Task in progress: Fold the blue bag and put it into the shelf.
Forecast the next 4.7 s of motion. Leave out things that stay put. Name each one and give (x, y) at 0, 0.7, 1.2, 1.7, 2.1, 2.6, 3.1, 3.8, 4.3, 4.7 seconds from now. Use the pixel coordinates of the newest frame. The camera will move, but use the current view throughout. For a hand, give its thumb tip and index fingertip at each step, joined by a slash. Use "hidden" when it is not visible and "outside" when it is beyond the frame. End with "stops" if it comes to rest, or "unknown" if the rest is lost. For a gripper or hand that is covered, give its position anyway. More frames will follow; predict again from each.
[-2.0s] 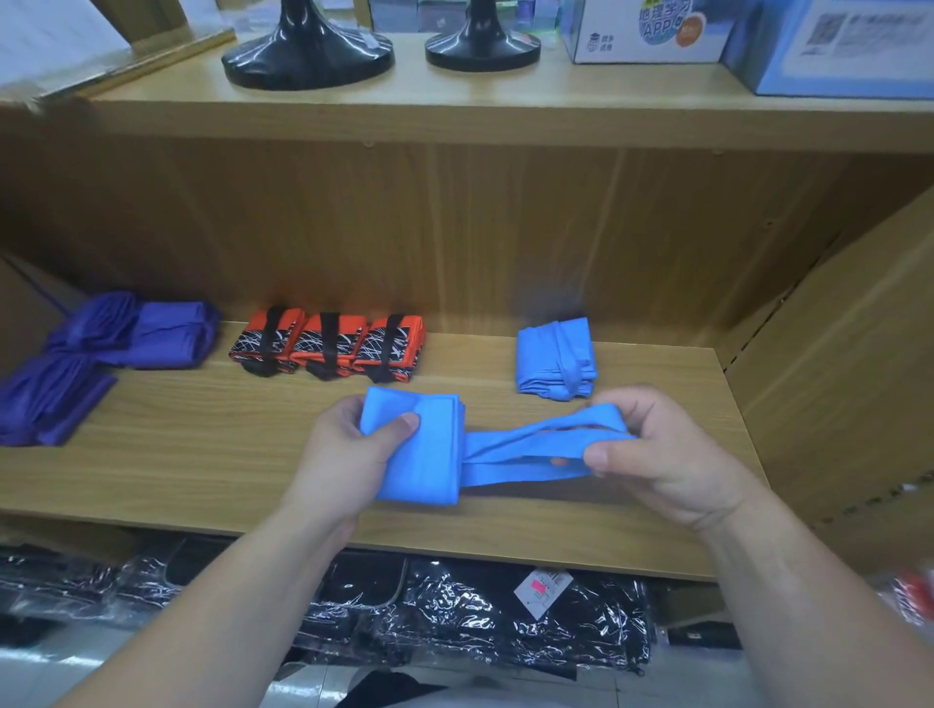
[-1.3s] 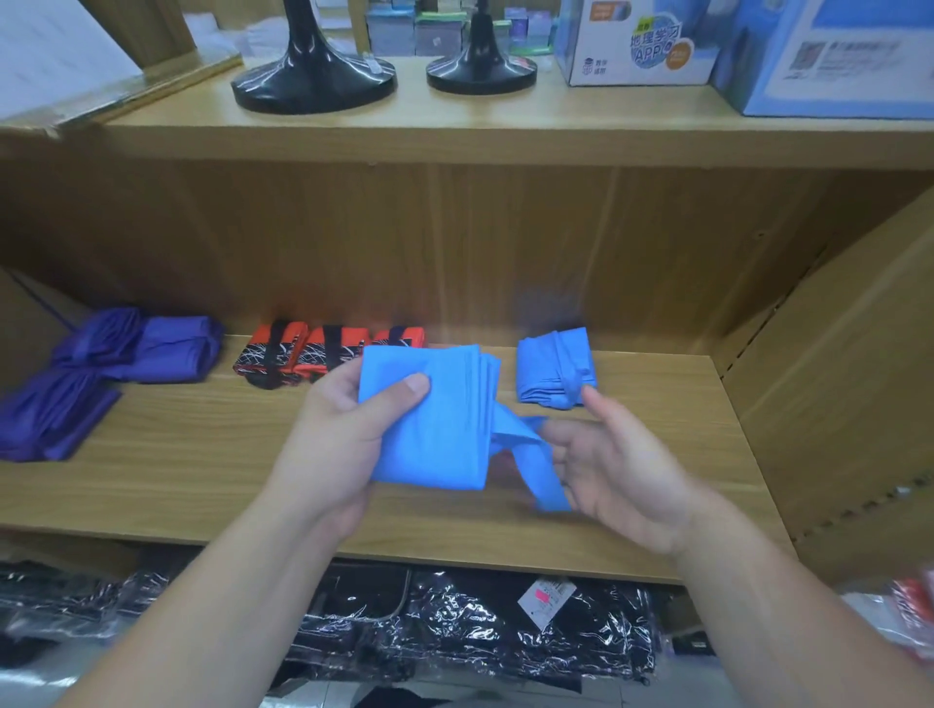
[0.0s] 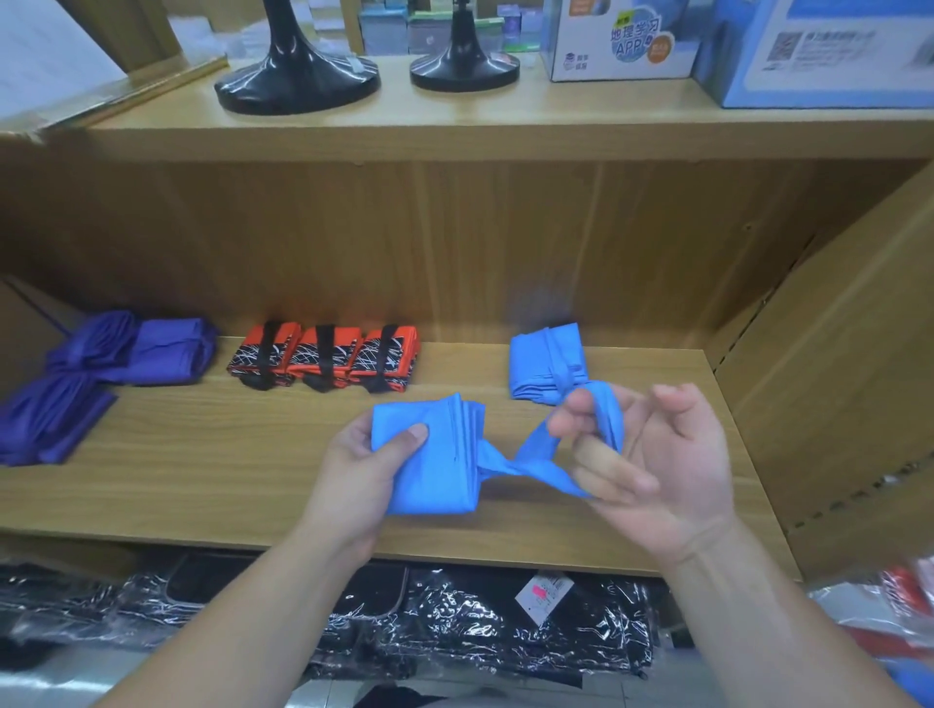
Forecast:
blue fabric tote bag: (429, 455) (422, 416) (415, 407) (435, 422) (410, 416) (402, 417) (442, 457) (463, 486) (485, 467) (476, 454)
left hand: (427, 430)/(422, 420) (421, 387)/(418, 375) (407, 374)/(401, 360) (431, 389)/(425, 379) (398, 386)/(395, 373) (392, 385)/(385, 376) (451, 426)/(448, 414) (486, 456)/(491, 438) (500, 447)/(502, 417) (483, 435)/(477, 404)
right hand: (605, 378)/(536, 393) (540, 443)/(509, 470) (559, 441)/(522, 462) (538, 466)/(522, 462) (515, 433)/(498, 412) (559, 423)/(561, 444) (526, 444)/(509, 451) (490, 445)/(507, 417) (493, 413)/(515, 379) (505, 406)/(498, 414)

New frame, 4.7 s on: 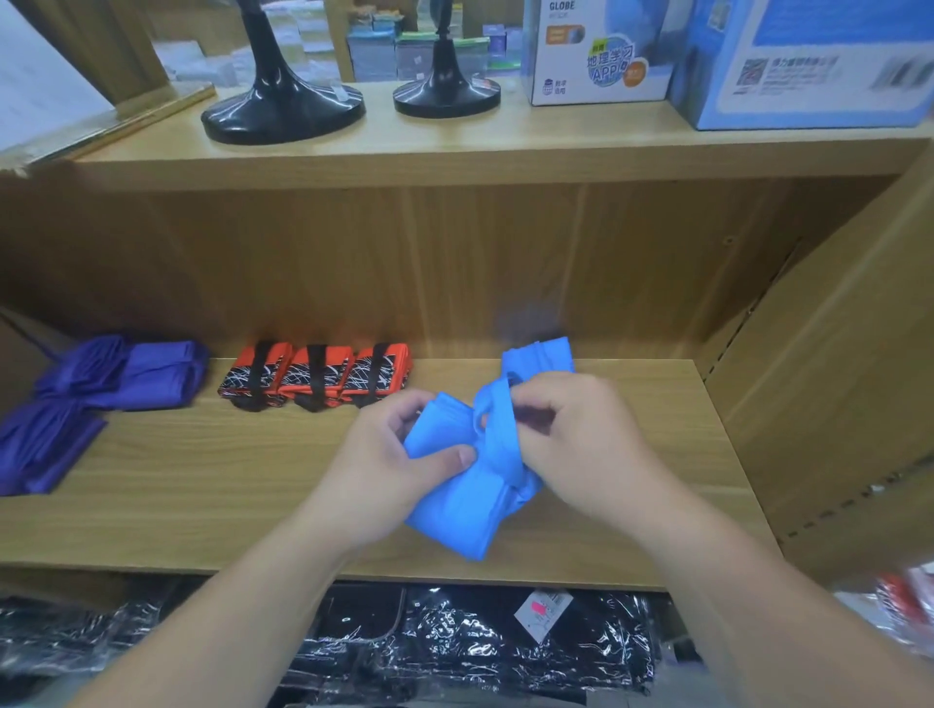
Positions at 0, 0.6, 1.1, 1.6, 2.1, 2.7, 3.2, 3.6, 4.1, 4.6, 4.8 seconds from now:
blue fabric tote bag: (467, 474) (453, 474) (441, 452) (450, 486) (460, 460) (458, 483) (465, 487) (474, 460) (495, 493) (480, 446) (499, 440)
left hand: (473, 455)/(467, 424) (458, 452)/(448, 419) (446, 428)/(432, 402) (482, 474)/(458, 436) (470, 435)/(445, 422) (456, 431)/(474, 434) (477, 433)/(476, 430) (471, 431)/(462, 422) (476, 440)/(477, 444) (481, 463)/(467, 410) (527, 471)/(496, 404)
right hand: (494, 425)/(487, 433) (528, 417)/(504, 376) (510, 409)/(497, 408) (468, 467)/(453, 419) (476, 454)/(469, 425) (472, 474)/(469, 419) (485, 454)/(463, 407) (487, 459)/(496, 418) (501, 456)/(519, 435) (504, 446)/(518, 414) (523, 448)/(516, 429)

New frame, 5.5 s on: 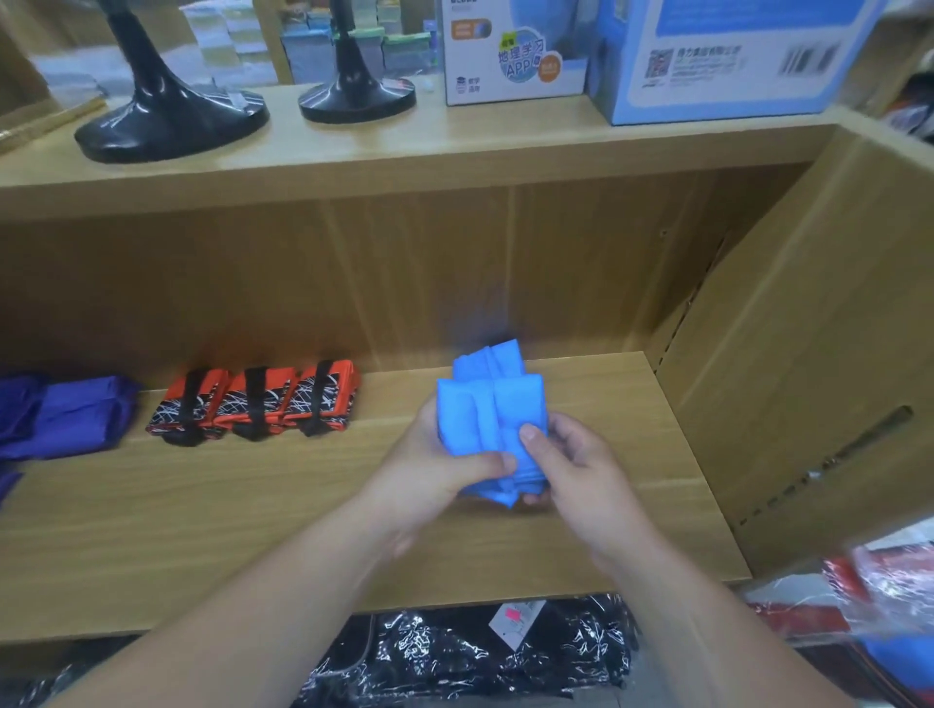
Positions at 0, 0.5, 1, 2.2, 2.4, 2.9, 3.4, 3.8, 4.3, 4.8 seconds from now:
blue fabric tote bag: (492, 434) (570, 386) (528, 386) (528, 378) stops
blue fabric tote bag: (905, 664) (905, 664) (905, 664) (905, 664) (905, 664) (905, 664) (905, 664) (905, 664) (918, 607) (914, 620)
left hand: (511, 466)/(495, 409) (514, 416)/(516, 375) (472, 397)/(476, 395) (512, 612)/(508, 561) outside/(662, 703) outside outside outside (924, 576)/(887, 567) (899, 578)/(859, 575)
right hand: (523, 428)/(509, 428) (588, 378)/(600, 368) (535, 387)/(537, 363) (681, 699)/(696, 664) outside outside outside outside outside outside

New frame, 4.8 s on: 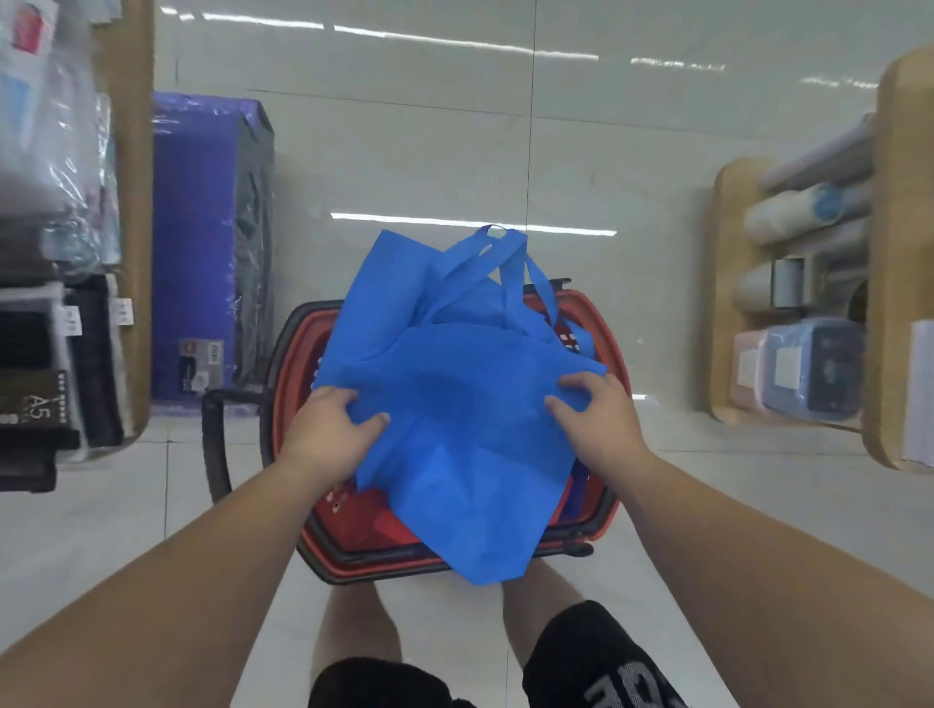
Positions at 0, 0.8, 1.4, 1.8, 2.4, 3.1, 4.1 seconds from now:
blue fabric tote bag: (467, 435) (471, 506) hidden hidden hidden hidden hidden
left hand: (384, 415)/(352, 397) (285, 460)/(256, 417) unknown
right hand: (549, 397)/(561, 381) (621, 548)/(659, 592) unknown

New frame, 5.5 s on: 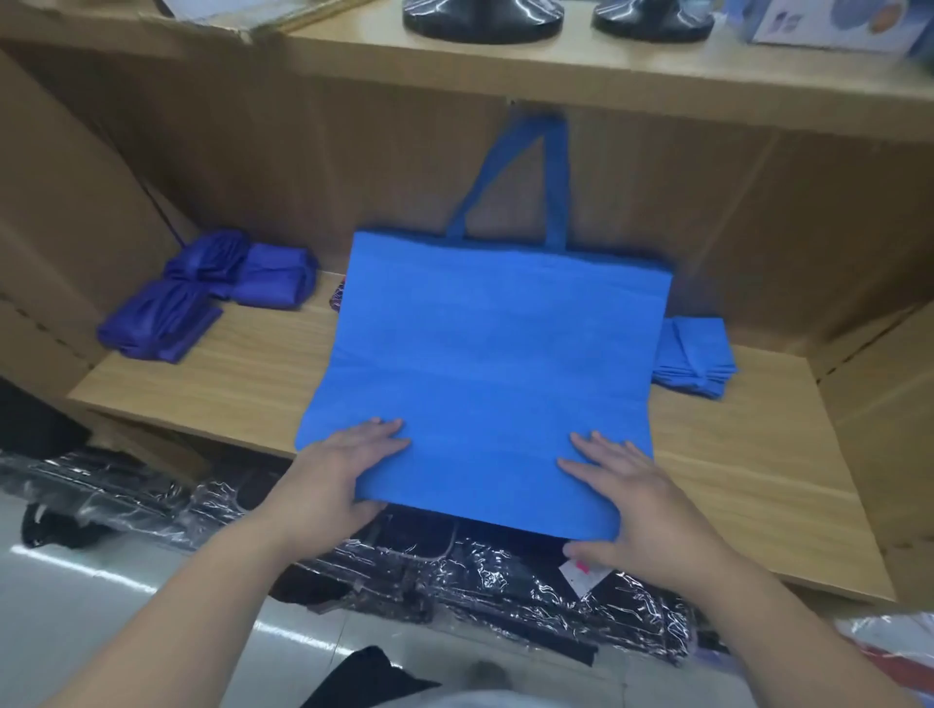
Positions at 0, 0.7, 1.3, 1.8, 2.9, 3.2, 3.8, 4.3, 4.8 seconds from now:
blue fabric tote bag: (489, 380) (491, 351) (491, 356) (485, 361) (476, 395) (479, 395) (475, 412) stops
left hand: (385, 504)/(408, 438) (365, 399)/(342, 403) (387, 385)/(372, 366) (364, 397)/(375, 399) (345, 384)/(335, 377) (362, 378)/(341, 359) (341, 464)/(360, 400) (343, 387)/(329, 379) (367, 376)/(330, 357)
right hand: (564, 552)/(555, 457) (611, 446)/(625, 459) (609, 435)/(629, 415) (586, 477)/(595, 434) (626, 447)/(632, 436) (615, 443)/(642, 422) (610, 534)/(598, 453) (624, 427)/(624, 423) (605, 431)/(609, 390)

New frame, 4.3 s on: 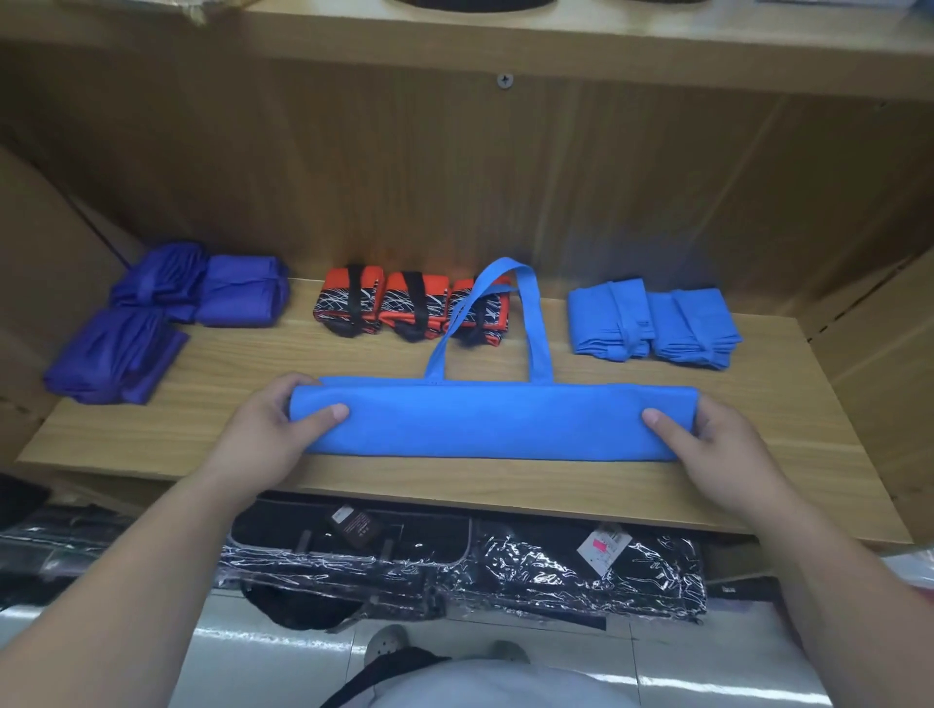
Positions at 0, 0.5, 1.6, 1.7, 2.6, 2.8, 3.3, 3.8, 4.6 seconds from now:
blue fabric tote bag: (492, 420) (487, 417) (457, 398) (459, 396) (529, 409) (533, 414) (541, 431) (553, 474) (534, 447)
left hand: (349, 408)/(331, 401) (369, 390)/(322, 374) (393, 328)/(392, 314) (400, 322)/(403, 299) (607, 499)/(578, 426) (594, 524)/(588, 443) (559, 504)/(576, 435) (534, 461)/(536, 436) (525, 449)/(520, 435)
right hand: (646, 412)/(644, 407) (624, 417)/(624, 375) (440, 469)/(450, 416) (494, 462)/(503, 427) (614, 458)/(599, 420) (606, 503)/(587, 435) (596, 491)/(588, 467) (566, 479)/(565, 448) (550, 468)/(545, 389)

